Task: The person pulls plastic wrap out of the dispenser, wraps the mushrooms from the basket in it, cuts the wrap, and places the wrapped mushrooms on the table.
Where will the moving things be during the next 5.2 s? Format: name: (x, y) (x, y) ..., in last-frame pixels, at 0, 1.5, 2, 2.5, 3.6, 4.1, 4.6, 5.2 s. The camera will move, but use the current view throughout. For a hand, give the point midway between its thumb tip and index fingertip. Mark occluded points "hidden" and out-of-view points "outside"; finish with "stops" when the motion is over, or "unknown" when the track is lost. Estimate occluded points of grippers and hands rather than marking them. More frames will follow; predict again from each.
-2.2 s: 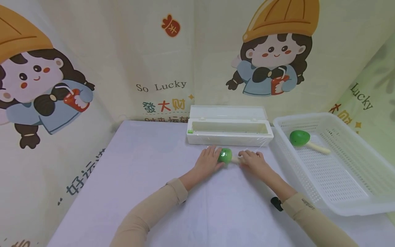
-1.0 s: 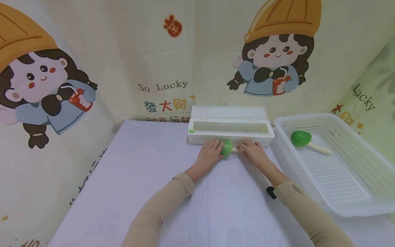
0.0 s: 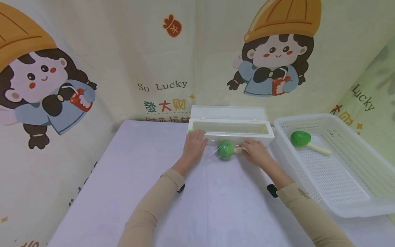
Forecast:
left hand: (205, 136) (192, 135) stops
right hand: (241, 149) (193, 132) (195, 132) (201, 132) (252, 134) (253, 134) (265, 135) (267, 132)

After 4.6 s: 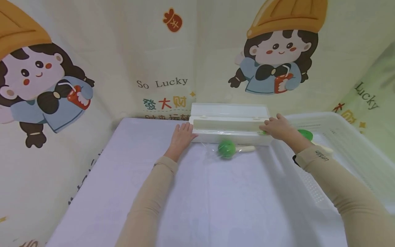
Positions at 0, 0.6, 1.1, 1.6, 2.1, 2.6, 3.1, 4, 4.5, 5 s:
left hand: (193, 132) (193, 132) (192, 131) (193, 132) (193, 132) (193, 132) (193, 132) (195, 133) (198, 143) (199, 156)
right hand: (267, 133) (269, 131) (273, 130) (274, 130) (270, 130) (264, 136) (264, 136) (265, 142) (266, 149) (262, 164)

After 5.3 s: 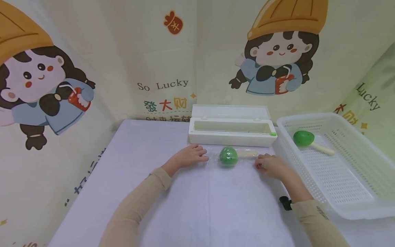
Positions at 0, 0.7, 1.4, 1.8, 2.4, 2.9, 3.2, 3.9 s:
green-capped toy mushroom: (235, 156) (233, 154) (232, 154) (232, 153) (231, 153) (232, 154) (232, 153) (224, 155)
clear plastic wrap sheet: (233, 156) (229, 154) (228, 155) (228, 154) (229, 154) (232, 154) (232, 154) (225, 156)
left hand: (203, 160) (205, 161) (212, 158) (216, 155) (221, 154) (230, 157) (231, 154) (218, 156)
right hand: (260, 170) (240, 151) (237, 153) (236, 153) (236, 154) (237, 154) (237, 154) (241, 157)

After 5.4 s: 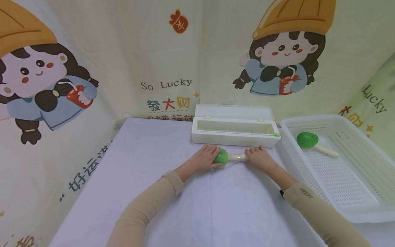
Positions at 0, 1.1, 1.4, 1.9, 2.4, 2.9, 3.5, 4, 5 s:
green-capped toy mushroom: (227, 158) (230, 159) (230, 160) (229, 159) (228, 158) (228, 158) (189, 152) (151, 151) (144, 153)
clear plastic wrap sheet: (228, 158) (231, 159) (231, 160) (230, 159) (228, 158) (228, 158) (190, 153) (152, 152) (145, 153)
left hand: (221, 158) (224, 161) (224, 160) (225, 159) (225, 160) (224, 159) (185, 152) (145, 152) (136, 154)
right hand: (251, 156) (251, 158) (246, 161) (234, 162) (234, 162) (234, 162) (198, 156) (162, 153) (155, 158)

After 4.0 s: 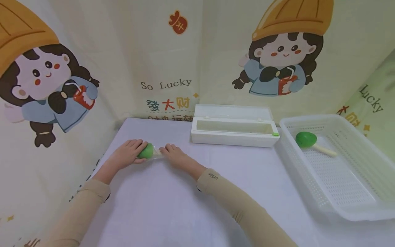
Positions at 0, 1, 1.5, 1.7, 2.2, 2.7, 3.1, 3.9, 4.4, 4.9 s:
green-capped toy mushroom: (151, 152) (144, 154) stops
clear plastic wrap sheet: (152, 152) (145, 154) (146, 154) (148, 156) (143, 156) stops
left hand: (145, 153) (136, 155) (139, 153) (144, 149) (172, 138) (201, 129) (208, 129) (208, 130) (206, 132) (204, 131)
right hand: (162, 154) (155, 159) (157, 158) (164, 156) (198, 150) (245, 134) (264, 133) (267, 136) stops

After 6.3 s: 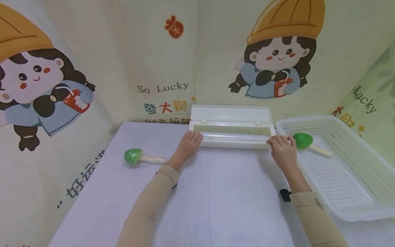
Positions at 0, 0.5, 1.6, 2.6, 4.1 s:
clear plastic wrap sheet: (235, 138) (235, 139) (236, 141) (237, 144) (240, 151)
left hand: (200, 137) (200, 138) (197, 142) (197, 147) (199, 153)
right hand: (271, 140) (272, 142) (275, 145) (280, 150) (288, 158)

